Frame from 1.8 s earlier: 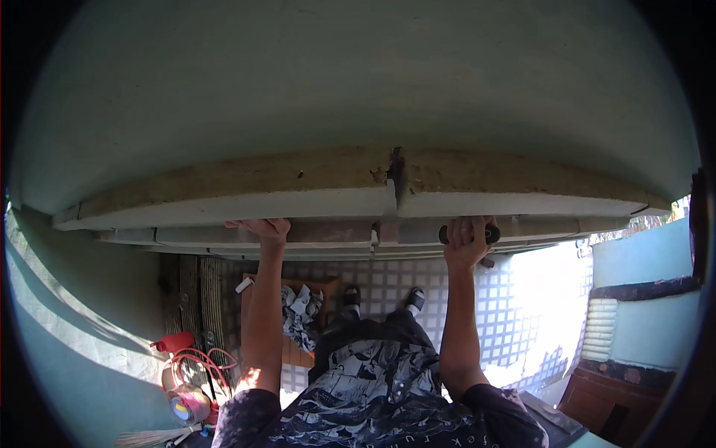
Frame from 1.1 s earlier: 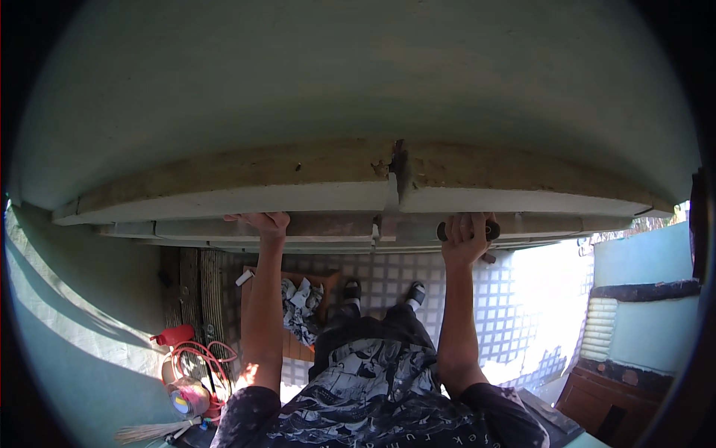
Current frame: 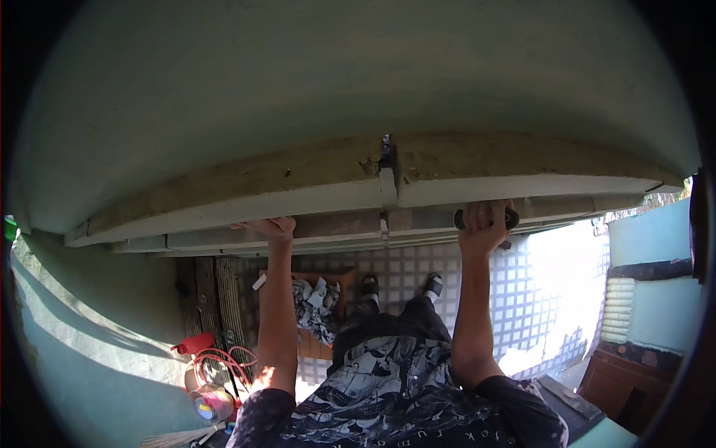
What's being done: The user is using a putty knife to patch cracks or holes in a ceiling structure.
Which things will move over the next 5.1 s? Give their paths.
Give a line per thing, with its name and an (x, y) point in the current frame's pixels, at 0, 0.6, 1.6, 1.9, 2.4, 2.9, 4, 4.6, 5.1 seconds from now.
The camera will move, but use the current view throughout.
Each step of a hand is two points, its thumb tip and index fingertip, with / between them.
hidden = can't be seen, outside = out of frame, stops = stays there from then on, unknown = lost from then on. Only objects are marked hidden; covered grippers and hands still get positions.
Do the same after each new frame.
putty knife with black and yellow handle: (465, 218) (453, 223) (435, 263) (402, 264) (398, 260) (382, 260) (381, 256) (391, 242) (396, 237)
right hand: (480, 196)/(485, 214) (479, 198)/(483, 217) (407, 275)/(427, 279) (375, 289)/(392, 286) (359, 275)/(383, 281) (352, 265)/(367, 264) (342, 259)/(362, 264) (354, 248)/(369, 249) (357, 238)/(373, 241)

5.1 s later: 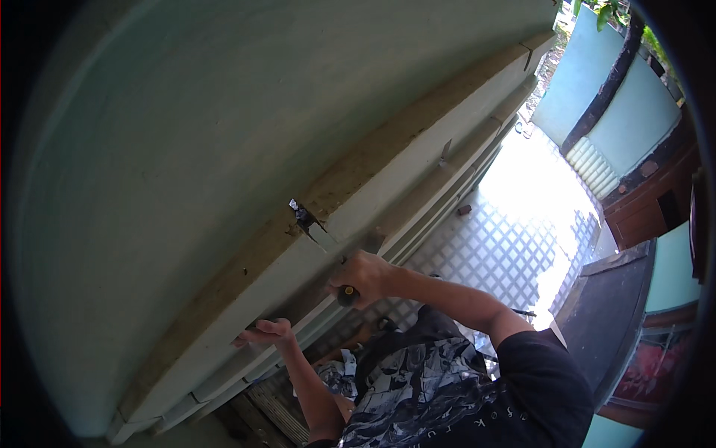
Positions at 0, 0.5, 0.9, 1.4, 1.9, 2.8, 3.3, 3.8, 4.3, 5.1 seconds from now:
putty knife with black and yellow handle: (359, 272) (358, 274) (355, 300) (356, 285) (353, 286) (360, 280) (362, 276) (368, 259) (376, 247) (387, 236)
right hand: (331, 295)/(345, 288) (340, 300)/(339, 289) (332, 326)/(344, 319) (332, 311)/(345, 303) (330, 310)/(344, 303) (338, 307)/(352, 300) (343, 305)/(353, 295) (344, 276)/(353, 272) (349, 262)/(362, 260) (370, 252)/(370, 244)

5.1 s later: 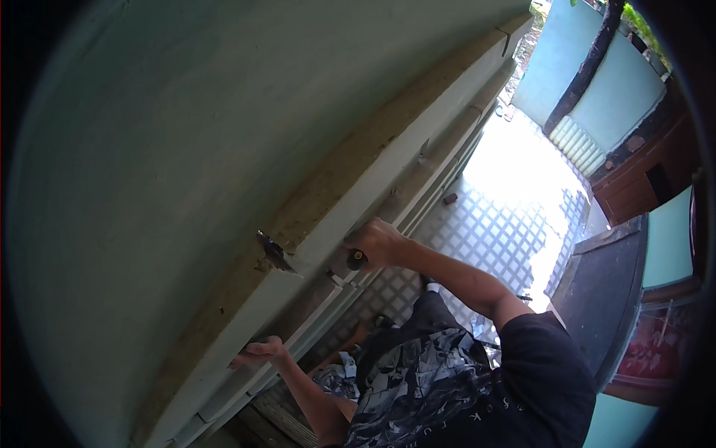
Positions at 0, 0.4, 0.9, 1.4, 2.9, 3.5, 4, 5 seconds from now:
putty knife with black and yellow handle: (369, 242) (367, 269) (373, 264) (384, 240) (378, 286) (384, 278) (390, 275) (413, 263)
right hand: (354, 260)/(353, 252) (350, 292)/(346, 283) (362, 284)/(352, 274) (369, 269)/(362, 253) (379, 318)/(387, 303) (389, 311)/(392, 299) (387, 308)/(399, 293) (414, 292)/(419, 278)

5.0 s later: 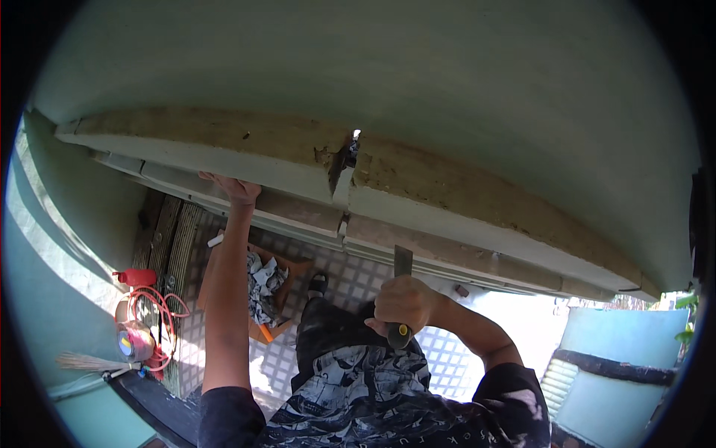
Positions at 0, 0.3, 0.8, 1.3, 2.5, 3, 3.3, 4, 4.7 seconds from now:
putty knife with black and yellow handle: (401, 300) (412, 285) (420, 282) (413, 282) (377, 278) (362, 278) (356, 269) (367, 300) (367, 289)
left hand: (244, 168)/(228, 152) (246, 167)/(229, 146) (243, 162)/(217, 140) (241, 165)/(214, 144) (247, 166)/(219, 146) stops
right hand: (371, 314)/(388, 314) (383, 309)/(403, 310) (392, 317)/(410, 315) (385, 315)/(405, 313) (356, 315)/(367, 305) (339, 315)/(354, 304) (334, 301)/(351, 297) (343, 323)/(354, 319) (338, 312)/(358, 310)

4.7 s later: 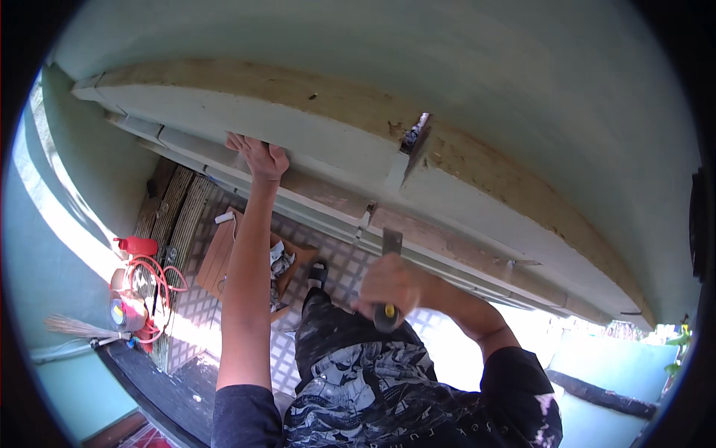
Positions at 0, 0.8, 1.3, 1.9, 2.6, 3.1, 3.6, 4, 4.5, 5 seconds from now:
putty knife with black and yellow handle: (388, 283) (397, 278) (407, 287) (410, 293) (401, 287) (376, 279) (401, 286) (420, 280) (420, 301) (420, 307)
left hand: (279, 145)/(253, 116) (274, 146)/(251, 117) (270, 147)/(253, 123) (269, 147)/(252, 123) (272, 148)/(247, 122) (274, 151)/(246, 123) (262, 146)/(244, 127) (269, 145)/(253, 121) stops
right hand: (356, 304)/(377, 304) (366, 301)/(383, 298) (380, 318)/(390, 312) (383, 322)/(395, 315) (373, 317)/(387, 310) (347, 305)/(364, 302) (377, 314)/(373, 299) (394, 314)/(396, 301) (393, 316)/(407, 313) (395, 327)/(404, 321)

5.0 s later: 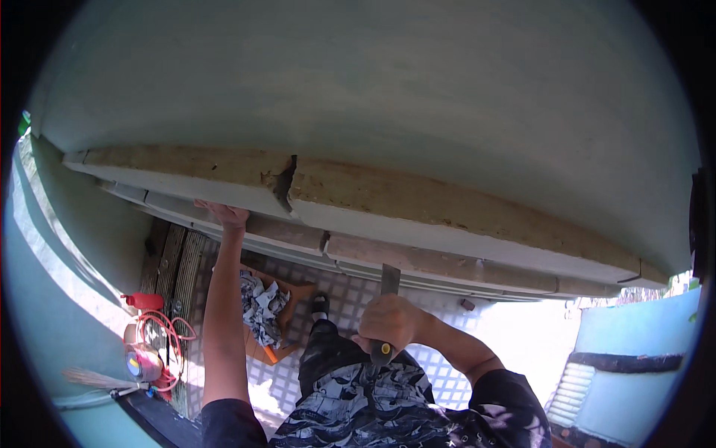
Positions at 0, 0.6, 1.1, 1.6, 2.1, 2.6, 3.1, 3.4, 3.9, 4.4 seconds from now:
putty knife with black and yellow handle: (385, 319) (389, 294) (356, 307) (323, 292) (366, 283) (381, 289) (387, 282) (383, 291) (382, 283) (384, 274)
left hand: (233, 197)/(216, 180) (233, 196)/(216, 177) (233, 194)/(206, 176) (236, 193)/(212, 172) (235, 191)/(208, 171) (234, 191)/(208, 168) (230, 191)/(200, 170) (260, 227)/(236, 204) (337, 258)/(347, 242) (353, 267)/(354, 246)
right hand: (365, 341)/(369, 335) (369, 327)/(384, 322) (346, 332)/(346, 323) (306, 315)/(307, 307) (338, 287)/(349, 293) (356, 280)/(369, 291) (358, 281)/(368, 282) (359, 309)/(357, 296) (355, 308)/(355, 294) (351, 293)/(358, 279)

